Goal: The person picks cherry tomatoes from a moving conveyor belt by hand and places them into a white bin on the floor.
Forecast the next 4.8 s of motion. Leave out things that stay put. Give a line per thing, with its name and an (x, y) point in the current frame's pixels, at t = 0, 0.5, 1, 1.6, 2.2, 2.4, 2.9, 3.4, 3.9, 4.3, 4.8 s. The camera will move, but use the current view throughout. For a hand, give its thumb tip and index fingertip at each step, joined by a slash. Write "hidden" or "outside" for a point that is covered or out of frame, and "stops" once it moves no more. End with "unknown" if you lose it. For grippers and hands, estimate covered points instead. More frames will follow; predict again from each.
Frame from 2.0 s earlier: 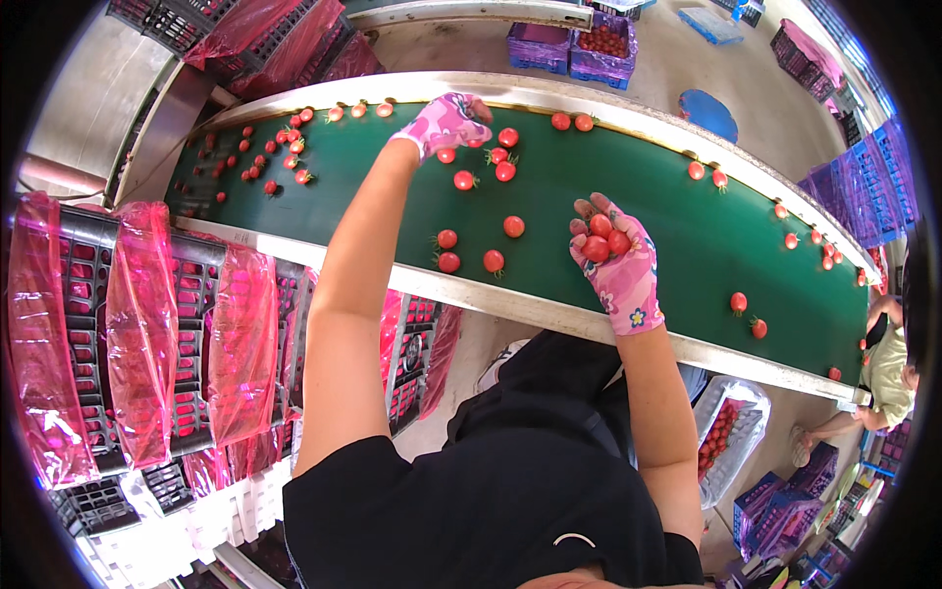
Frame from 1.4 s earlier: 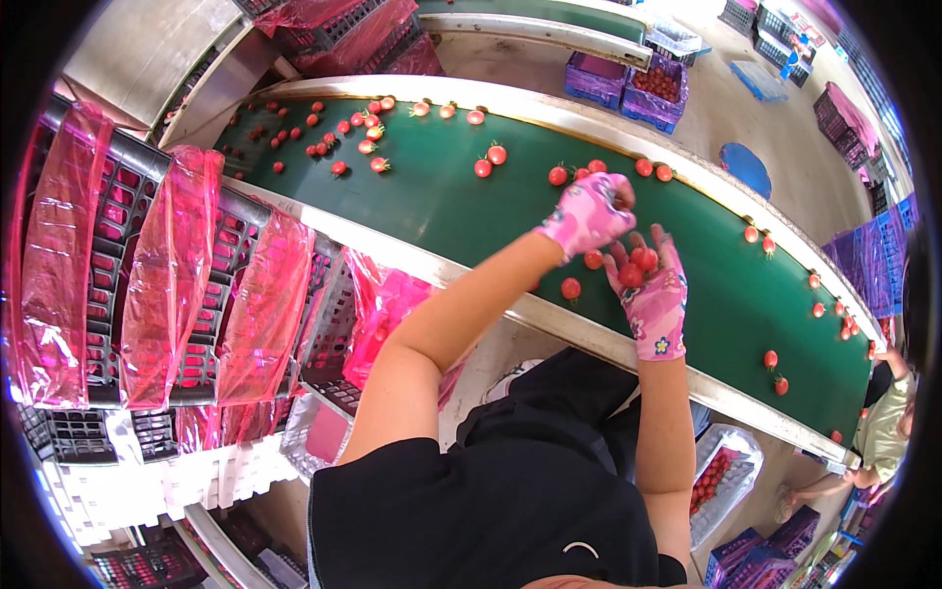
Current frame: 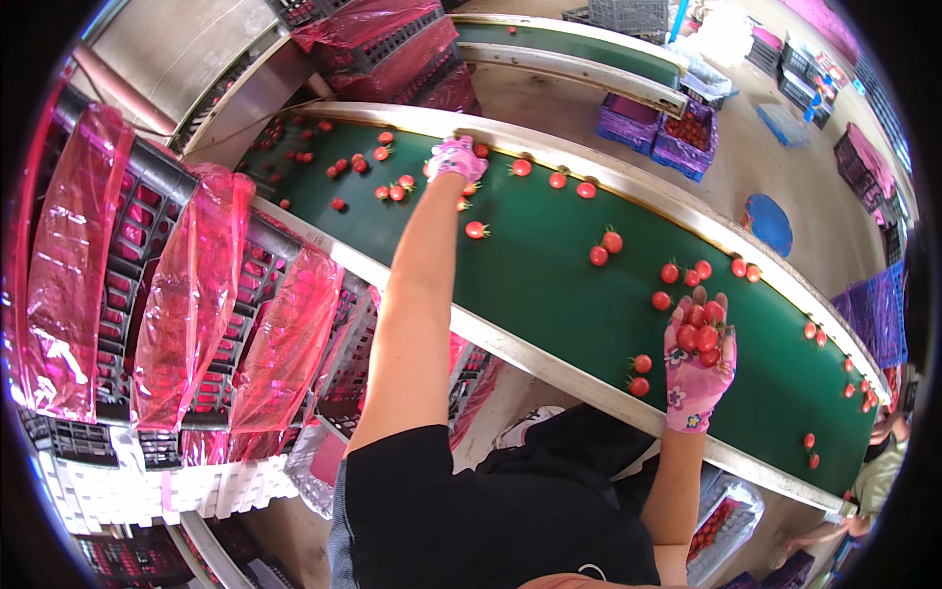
handful of red cherry tomatoes: (702, 331) (700, 330) (700, 330) (709, 336) (719, 544) (705, 556) hidden hidden hidden hidden hidden
handful of red cherry tomatoes: hidden (402, 151) (502, 193) (674, 295) (714, 537) (718, 539) hidden hidden hidden hidden hidden
left hand: (482, 164)/(465, 138) (388, 127)/(398, 125) (478, 189)/(476, 181) (638, 255)/(681, 253) (715, 553)/(744, 538) (713, 563)/(736, 538) (647, 527)/(671, 516) (573, 340)/(593, 303) (505, 247)/(509, 222) (491, 230)/(496, 223) (548, 294)/(554, 279)
right hand: (732, 327)/(719, 293) (732, 327)/(717, 289) (729, 327)/(716, 292) (742, 340)/(735, 301) (718, 553)/(733, 539) (702, 563)/(717, 547) (699, 544)/(699, 533) (676, 380)/(686, 358) (600, 372)/(601, 353) (601, 366)/(603, 349) (603, 348)/(608, 319)

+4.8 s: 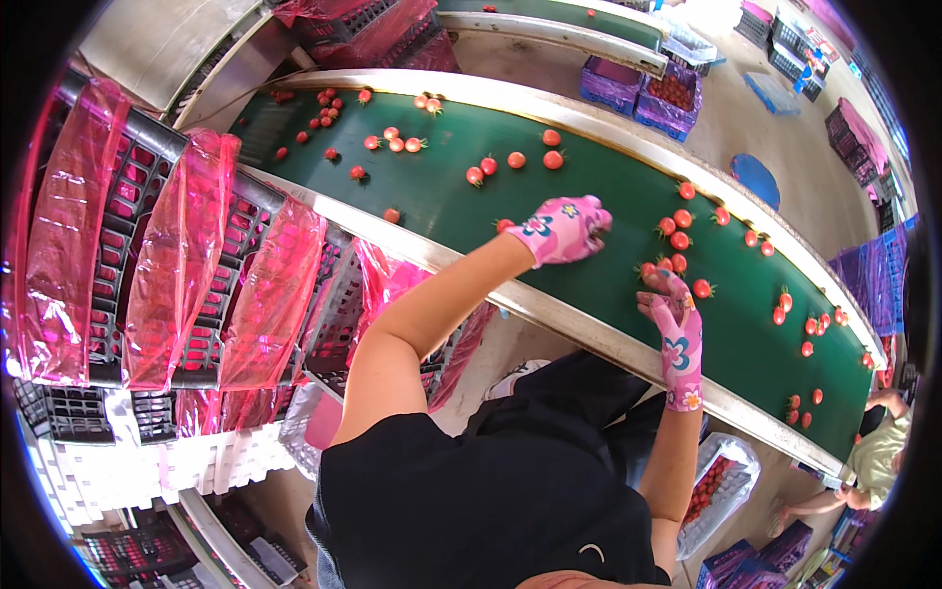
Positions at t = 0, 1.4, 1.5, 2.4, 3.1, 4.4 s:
small bunch of cherry tomatoes: hidden (639, 315) (644, 317) hidden hidden (594, 271)
left hand: (598, 243)/(604, 229) (516, 116)/(523, 107) (491, 103)/(489, 93) (366, 145)/(352, 146) (404, 85)/(405, 91) (372, 188)/(366, 180)
right hand: (658, 299)/(660, 271) (642, 307)/(641, 283) (633, 309)/(638, 287) (589, 324)/(585, 310) (598, 300)/(593, 287) (577, 267)/(581, 253)

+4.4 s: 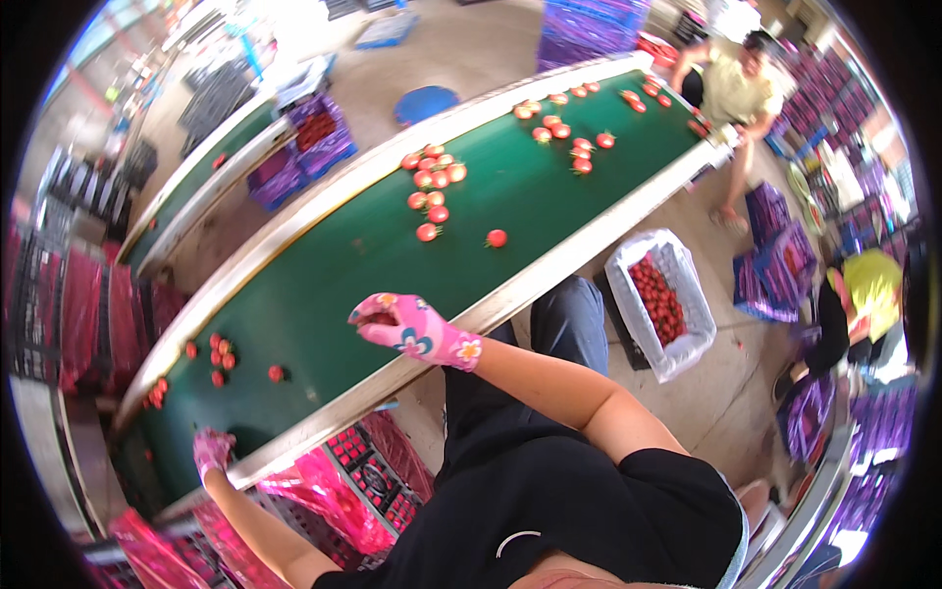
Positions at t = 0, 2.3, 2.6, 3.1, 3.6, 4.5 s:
small bunch of cherry tomatoes: (378, 318) hidden hidden hidden hidden (444, 280)
left hand: (232, 439)/(224, 438) (385, 351)/(382, 331) (275, 386)/(259, 370) (273, 321)/(249, 304) (320, 273)/(321, 275) (231, 316)/(223, 314)
right hand: (364, 332)/(357, 320) (405, 306)/(402, 273) (399, 314)/(398, 288) (424, 292)/(425, 271) (427, 288)/(429, 270) (427, 284)/(425, 269)

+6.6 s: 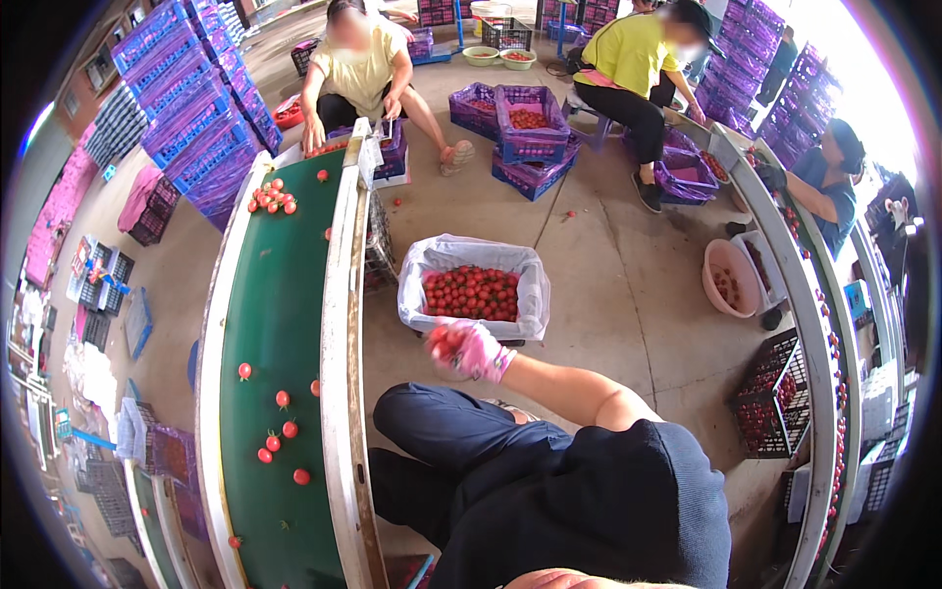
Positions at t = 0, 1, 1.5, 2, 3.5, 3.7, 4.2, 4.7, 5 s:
handful of cherry tomatoes with stems: hidden hidden hidden hidden (300, 552) (300, 560) (301, 577) (276, 572) (260, 546)
left hand: outside outside outside/(296, 580) outside outside outside outside outside outside
right hand: (442, 328)/(435, 328) (286, 474)/(262, 460) (303, 476)/(285, 468) (304, 464)/(291, 457) (285, 558)/(280, 556) (296, 586)/(288, 575) (309, 582)/(301, 574) (253, 566)/(248, 559) (238, 540)/(243, 549)

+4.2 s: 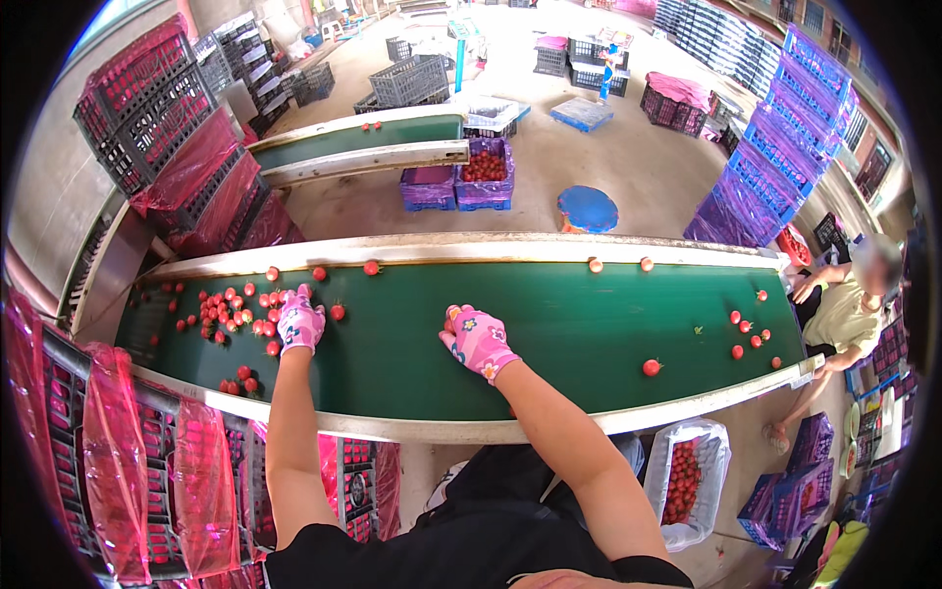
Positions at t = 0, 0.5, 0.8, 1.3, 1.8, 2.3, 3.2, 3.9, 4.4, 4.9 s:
handful of cherry tomatoes with stems: (450, 324) (468, 302) (502, 290) (486, 290) (485, 293) (485, 296) (489, 292) (492, 289) (528, 270) (538, 286)
left hand: (321, 307)/(304, 288) (374, 298)/(367, 280) (385, 341)/(387, 325) (346, 304)/(346, 287) (480, 291)/(470, 268) (331, 375)/(325, 362) (302, 262)/(307, 265) (395, 286)/(388, 285) (399, 416)/(383, 411) (278, 307)/(303, 320)
right hand: (445, 333)/(453, 324) (477, 276)/(479, 268) (510, 264)/(494, 267) (480, 280)/(481, 260) (499, 265)/(466, 264) (499, 265)/(475, 259) (504, 262)/(481, 258) (510, 259)/(485, 253) (537, 242)/(521, 235) (495, 356)/(490, 335)

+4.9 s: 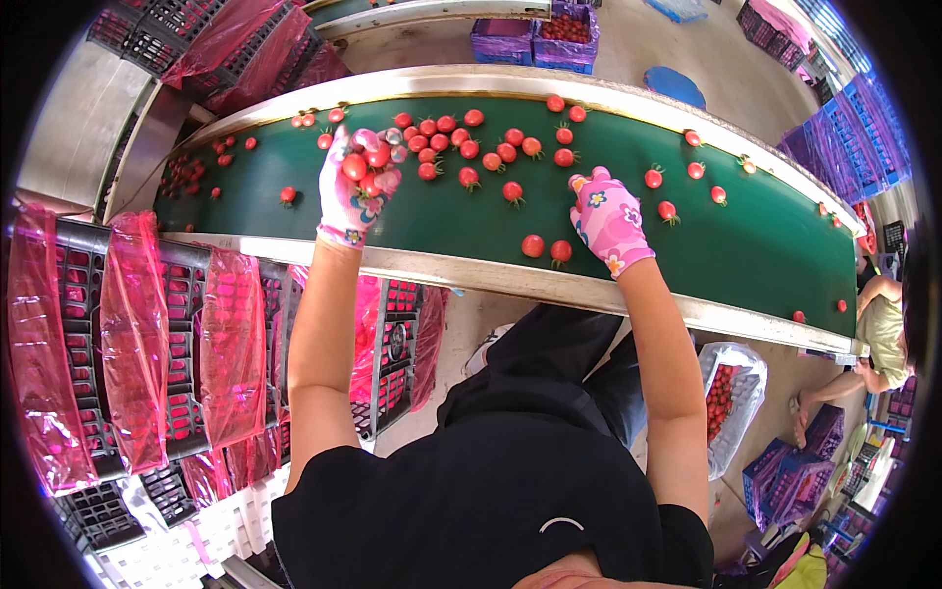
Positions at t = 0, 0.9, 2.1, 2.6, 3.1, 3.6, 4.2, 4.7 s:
handful of cherry tomatoes with stems: (641, 143) (658, 180) (719, 303) (718, 427) hidden hidden hidden hidden
handful of red cherry tomatoes: (369, 163) hidden (715, 292) (715, 418) hidden hidden hidden hidden
few cherry tomatoes: hidden hidden hidden hidden hidden hidden (430, 152) (375, 146)
left hand: (340, 131)/(370, 143) (487, 162)/(481, 147) (727, 312)/(739, 291) (719, 446)/(754, 419) (651, 418)/(683, 398) (546, 235)/(558, 232) (451, 146)/(450, 136) (396, 125)/(397, 119)
right hand: (581, 210)/(579, 186) (685, 166)/(655, 135) (739, 311)/(741, 282) (723, 430)/(736, 409) (702, 415)/(698, 404) (694, 227)/(698, 206) (596, 212)/(596, 191) (603, 162)/(610, 155)

